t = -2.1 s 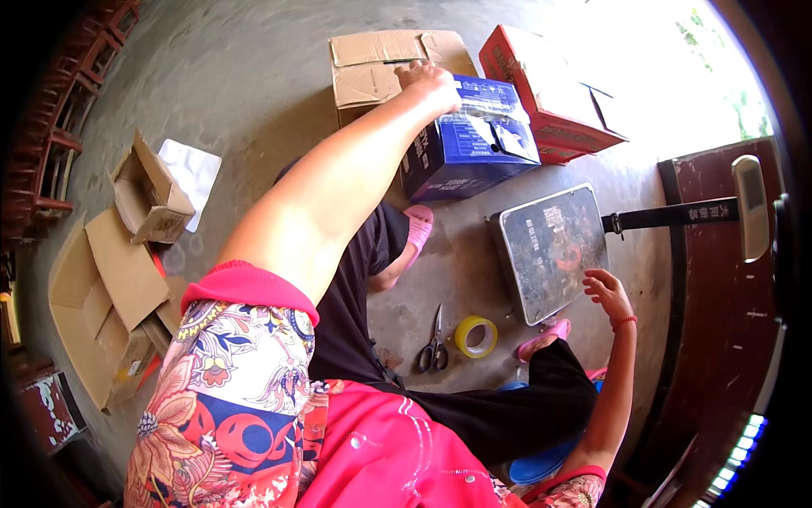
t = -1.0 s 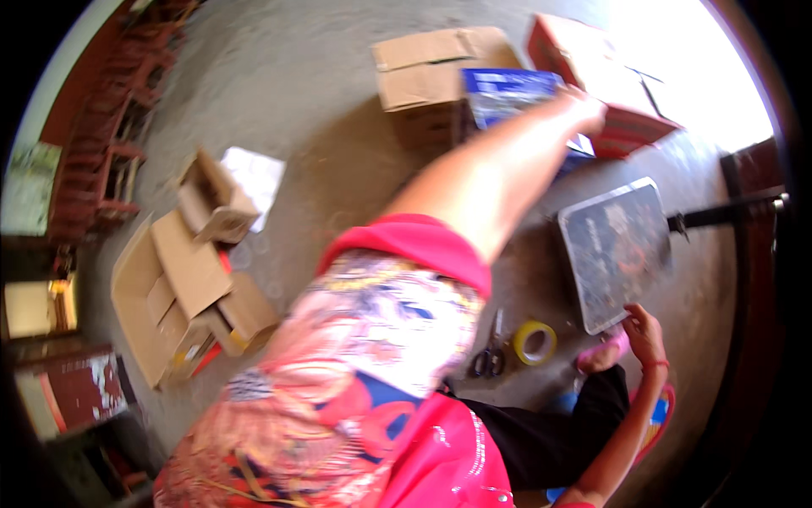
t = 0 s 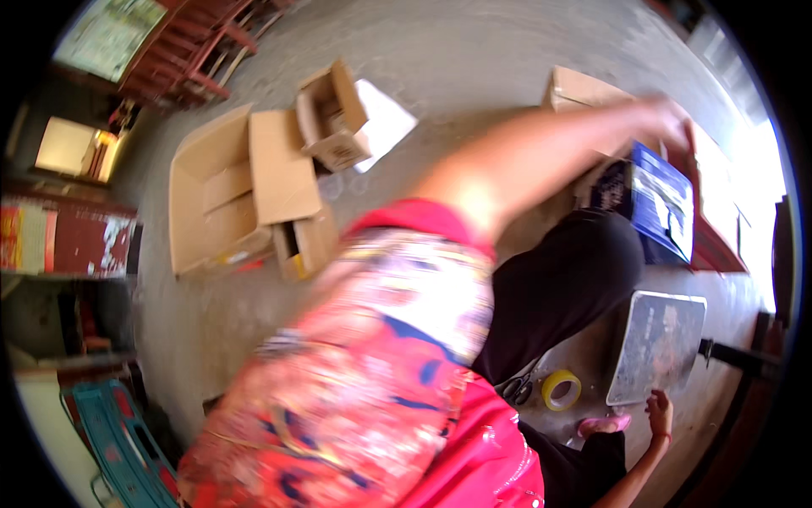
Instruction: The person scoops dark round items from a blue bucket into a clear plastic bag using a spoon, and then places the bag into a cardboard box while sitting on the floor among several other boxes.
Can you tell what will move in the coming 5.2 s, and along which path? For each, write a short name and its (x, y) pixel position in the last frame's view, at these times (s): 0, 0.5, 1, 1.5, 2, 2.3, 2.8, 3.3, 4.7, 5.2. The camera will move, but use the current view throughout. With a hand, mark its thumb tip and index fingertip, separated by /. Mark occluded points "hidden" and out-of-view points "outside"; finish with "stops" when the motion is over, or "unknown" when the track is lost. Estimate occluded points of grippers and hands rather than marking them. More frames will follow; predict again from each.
large open cardboard box: (237, 187) (273, 162) (270, 161) (359, 57) (589, 184) (564, 212) (484, 86) (459, 85) (446, 92) (446, 92)
small cardboard box with yellow tape: (304, 244) (304, 244) (344, 204) (426, 215) (486, 241) (486, 241) (486, 241) (486, 241) (373, 211) (325, 239)
small cardboard box with white label: (332, 117) (332, 117) (353, 110) (437, 101) (437, 93) (436, 89) (436, 80) stops
left hand: (689, 154)/(695, 148) (285, 166)/(287, 174) (269, 138)/(269, 138) (250, 44)/(259, 43) (425, 42)/(435, 17) (451, 102)/(461, 88) (386, 16)/(392, 1) (401, 93)/(403, 73) (363, 235)/(353, 202) (306, 179)/(280, 157)
right hand: (651, 400)/(651, 393) (635, 418)/(639, 413) (644, 410)/(647, 404) (644, 419)/(646, 414) (644, 430)/(646, 425) (642, 430)/(644, 424) (642, 426)/(644, 420) (635, 434)/(636, 429) (641, 423)/(644, 410) (639, 411)/(641, 401)

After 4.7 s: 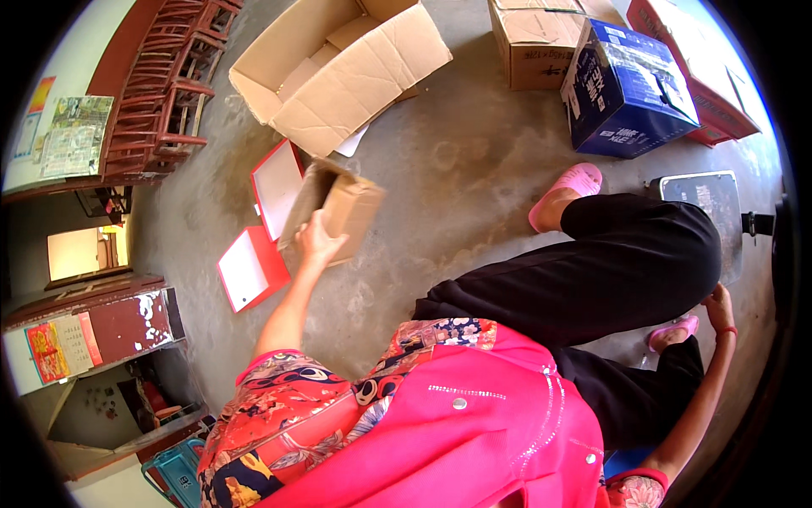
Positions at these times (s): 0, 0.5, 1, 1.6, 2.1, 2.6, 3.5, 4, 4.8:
large open cardboard box: (340, 70) (340, 70) (332, 51) (430, 140) (459, 153) (460, 148) (447, 115) (446, 143) (456, 151)
small cardboard box with yellow tape: (332, 213) (299, 262) stops
left hand: (345, 238)/(321, 214) (272, 217)/(240, 211) (323, 97)/(316, 87) (397, 234)/(389, 213) (451, 250)/(457, 213) (469, 242)/(476, 221) (468, 197)/(470, 181) (477, 226)/(478, 193) (520, 224)/(513, 192)
right hand: (704, 292)/(701, 277) (697, 280)/(694, 269) (698, 305)/(700, 297) (705, 285)/(705, 277) (700, 304)/(702, 295) (691, 301)/(693, 291) (687, 323)/(695, 310) (678, 331)/(690, 317) (682, 342)/(684, 330)

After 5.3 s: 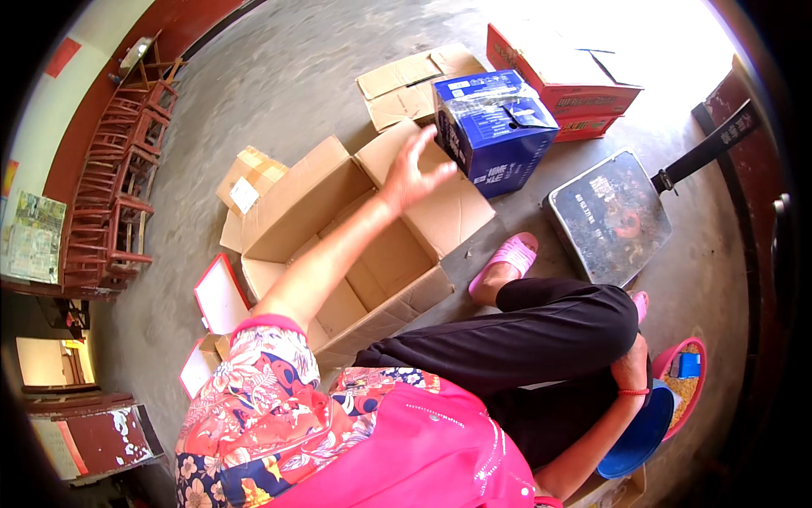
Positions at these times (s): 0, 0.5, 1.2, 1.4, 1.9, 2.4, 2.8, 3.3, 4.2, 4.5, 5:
blue printed carton: (495, 130) (495, 132) (523, 165) (533, 161) (474, 32) (412, 50) (414, 81) (421, 90) (409, 67) (409, 67) (416, 73)
left hand: (453, 168)/(433, 127) (442, 88)/(439, 93) (476, 143)/(464, 130) (477, 137)/(466, 127) outside/(380, 2) (332, 34)/(337, 36) (320, 76)/(341, 86) (339, 92)/(356, 105) (322, 59)/(349, 94) (343, 75)/(346, 93) (350, 63)/(350, 83)
right hand: (614, 333)/(613, 322) (617, 335)/(618, 321) (581, 166)/(577, 177) (593, 157)/(592, 171) outside/(564, 19) (392, 135)/(379, 87) (387, 168)/(392, 134) (510, 130)/(510, 141) (493, 14)/(488, 17) (480, 48)/(483, 57) (491, 53)/(496, 73)

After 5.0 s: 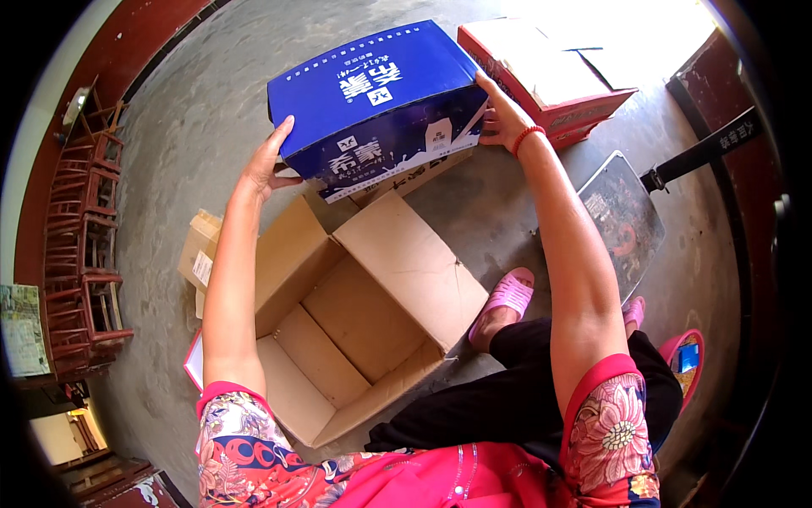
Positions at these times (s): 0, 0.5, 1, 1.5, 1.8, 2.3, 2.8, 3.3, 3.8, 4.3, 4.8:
blue printed carton: (378, 109) (380, 96) (388, 95) (389, 85) (397, 84) stops
large open cardboard box: (353, 320) (353, 320) (353, 320) (353, 320) (353, 320) (353, 320) (358, 320) (371, 318) (399, 349) (481, 440) (494, 469)
left hand: (293, 114)/(298, 132) (280, 104)/(297, 123) (298, 123)/(339, 139) (290, 119)/(328, 140) (298, 138)/(306, 144) (403, 279)/(361, 249) (436, 273)/(424, 263) (462, 338)/(446, 315) (444, 320)/(445, 314) (471, 281)/(474, 275) (685, 337)/(688, 327)
right hand: (472, 74)/(475, 93) (475, 87)/(478, 82) (458, 165)/(454, 168) (519, 169)/(519, 170) (668, 309)/(667, 296) (617, 394)/(620, 382) (629, 387)/(632, 374) (630, 385)/(632, 374) (657, 417)/(668, 408) (597, 448)/(601, 447) (598, 443)/(602, 442)

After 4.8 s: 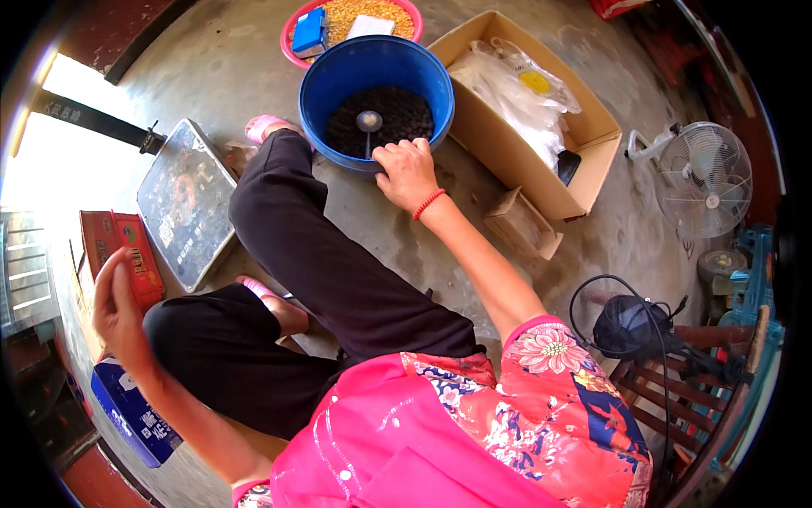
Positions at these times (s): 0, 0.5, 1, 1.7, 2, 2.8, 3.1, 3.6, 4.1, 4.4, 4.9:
blue plastic bucket: (377, 104) (377, 109) (378, 138) stops
metal ladle: (369, 128) (369, 128) (369, 128) (367, 141) (367, 134) (381, 143) (379, 149) stops
clear plastic bag: (514, 102) (514, 102) (514, 102) (514, 102) (514, 102) (514, 102) (514, 102) (504, 87) (515, 66) (265, 2) (146, 220)
left hand: (118, 276)/(119, 257) (197, 246)/(194, 224) (203, 252)/(196, 227) (203, 247)/(199, 224) (199, 247)/(197, 225) (206, 236)/(203, 216) (202, 241)/(198, 221) (201, 244)/(197, 221) (205, 198)/(208, 178) (199, 141)/(198, 113) (161, 122)/(175, 116)
right hand: (385, 170)/(381, 167) (394, 178)/(392, 167) (405, 209)/(407, 202) (389, 182)/(387, 179) (387, 189)/(386, 188) (428, 134)/(423, 135) (476, 87)/(474, 81) (508, 99)/(512, 93) (549, 39)/(549, 29) (350, 26)/(334, 28) (279, 149)/(277, 161)

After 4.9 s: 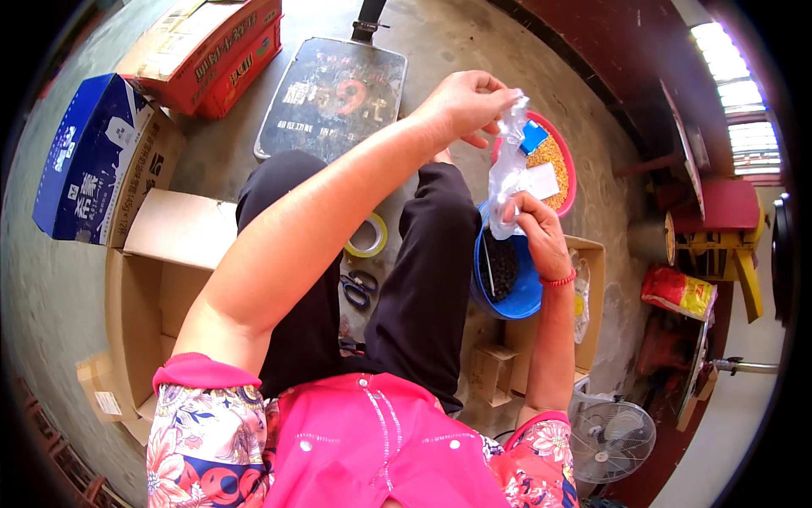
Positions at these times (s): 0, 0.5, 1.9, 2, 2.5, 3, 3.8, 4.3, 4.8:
blue plastic bucket: (510, 269) (510, 269) (510, 269) (510, 269) (488, 252) (487, 248) (434, 213) (428, 227) (428, 227)
clear plastic bag: (507, 165) (525, 189) (488, 126) (495, 120) (418, 114) (449, 126) (514, 208) (466, 241) (467, 189)
left hand: (517, 106)/(502, 102) (491, 89)/(490, 75) (483, 73)/(484, 73) (474, 64)/(470, 64) (415, 13)/(420, 18) (446, 27)/(442, 22) (540, 119)/(536, 128) (510, 167)/(493, 188) (478, 147)/(473, 150)
right hand: (515, 216)/(506, 218) (563, 230)/(562, 225) (602, 89)/(593, 93) (599, 73)/(592, 77) (496, 200)/(508, 204) (449, 244)/(459, 242) (381, 244)/(392, 235) (501, 237)/(503, 227) (495, 230)/(486, 197)

